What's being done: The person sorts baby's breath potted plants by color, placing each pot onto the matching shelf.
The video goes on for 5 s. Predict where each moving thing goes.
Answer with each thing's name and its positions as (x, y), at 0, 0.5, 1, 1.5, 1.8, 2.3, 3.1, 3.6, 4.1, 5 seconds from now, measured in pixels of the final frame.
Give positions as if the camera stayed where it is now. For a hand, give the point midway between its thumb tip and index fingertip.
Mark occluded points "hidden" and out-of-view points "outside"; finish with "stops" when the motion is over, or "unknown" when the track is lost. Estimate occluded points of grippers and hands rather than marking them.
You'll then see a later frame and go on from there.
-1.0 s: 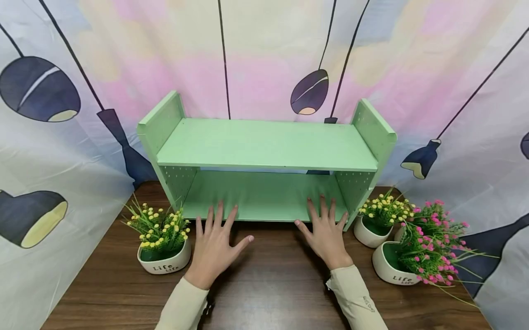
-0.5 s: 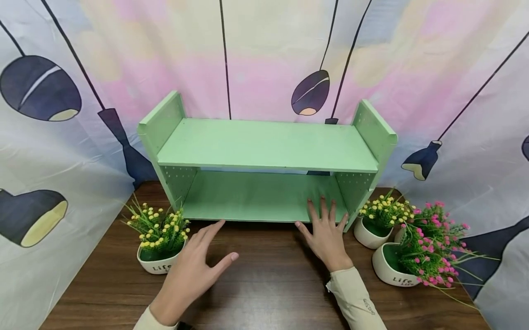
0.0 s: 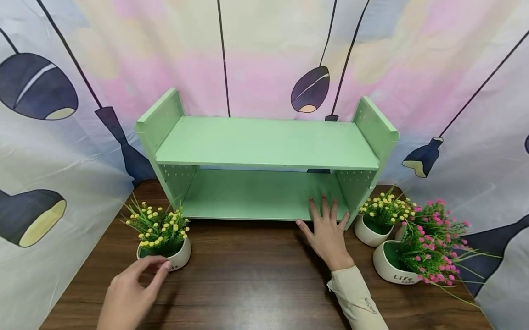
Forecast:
yellow baby's breath in white pot: (163, 243) (163, 243) (163, 245) (165, 244) (169, 243) (170, 244) (169, 245) (169, 245) (169, 245) (184, 243)
left hand: (162, 262) (132, 267) (141, 263) (147, 264) (151, 263) (150, 264) (151, 264) (151, 265) (151, 264) (165, 263)

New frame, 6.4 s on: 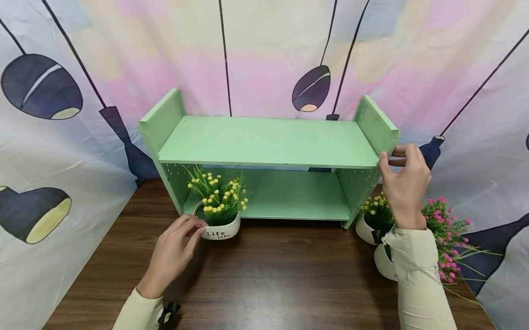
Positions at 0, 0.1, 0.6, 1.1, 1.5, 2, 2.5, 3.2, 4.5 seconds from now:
yellow baby's breath in white pot: (217, 211) (219, 207) (229, 195) (237, 191) stops
left hand: (197, 229) (199, 225) (210, 210) (218, 202) (219, 200) (215, 199) (185, 186) (137, 126) (143, 138)
right hand: (384, 151) (383, 151) (383, 151) (383, 151) (383, 151) (383, 151) (383, 151) (381, 151) (388, 203)

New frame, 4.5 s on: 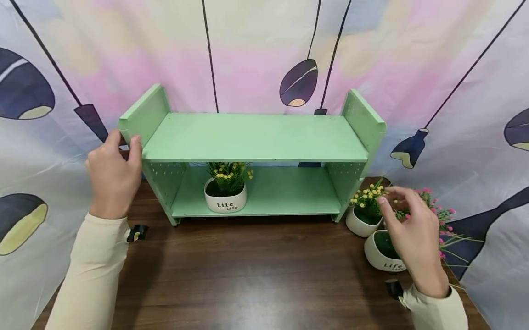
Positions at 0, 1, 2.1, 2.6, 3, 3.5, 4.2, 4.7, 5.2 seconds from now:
pink baby's breath in white pot: (389, 248) (399, 244) (384, 241) (356, 241) (355, 240) (355, 240) (355, 239) (354, 239) (345, 223)
right hand: (377, 196) (360, 258) (350, 253) (313, 257) (330, 270) (368, 259) (358, 252) (356, 254) (347, 243)

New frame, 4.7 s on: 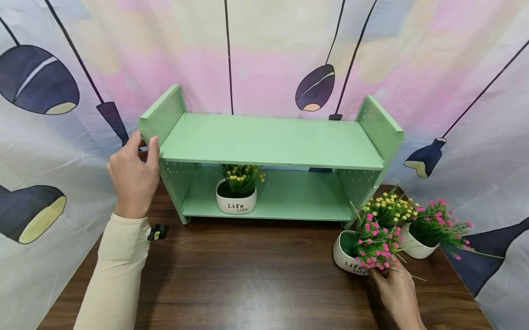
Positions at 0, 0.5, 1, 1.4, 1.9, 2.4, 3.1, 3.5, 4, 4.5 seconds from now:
pink baby's breath in white pot: (365, 247) (357, 231) (338, 201) (333, 177) (317, 139) (283, 115) (238, 112) (235, 113) stops
right hand: (366, 262) (358, 250) (346, 235) (335, 202) (311, 165) (278, 138) (236, 131) (233, 131) stops

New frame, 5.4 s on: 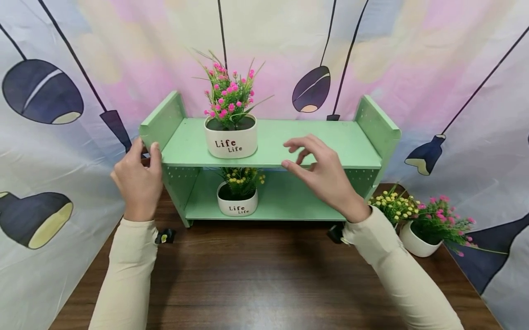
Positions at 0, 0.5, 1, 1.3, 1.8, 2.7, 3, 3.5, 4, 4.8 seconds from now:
yellow baby's breath in white pot: (392, 211) (392, 211) (392, 211) (392, 211) (382, 218) (376, 225) (371, 233) (356, 240) (347, 240) (342, 240)
right hand: (276, 155) (337, 175) (366, 199) (370, 217) (366, 227) (357, 244) (354, 254) (345, 263) stops

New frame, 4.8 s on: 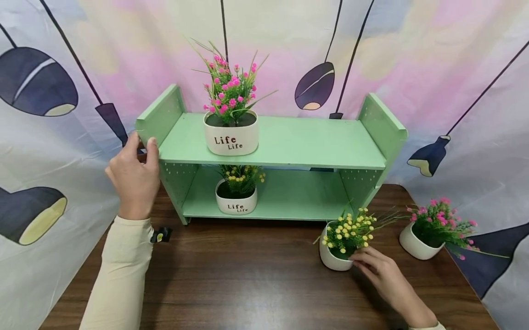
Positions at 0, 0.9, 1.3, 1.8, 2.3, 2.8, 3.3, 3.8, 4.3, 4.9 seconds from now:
yellow baby's breath in white pot: (343, 242) (325, 239) (326, 240) (326, 240) (324, 236) (322, 237) (322, 237) (321, 236) (318, 226) (310, 202)
right hand: (345, 264) (331, 262) (344, 253) (340, 251) (330, 252) (333, 257) (333, 257) (333, 255) (330, 244) (320, 219)

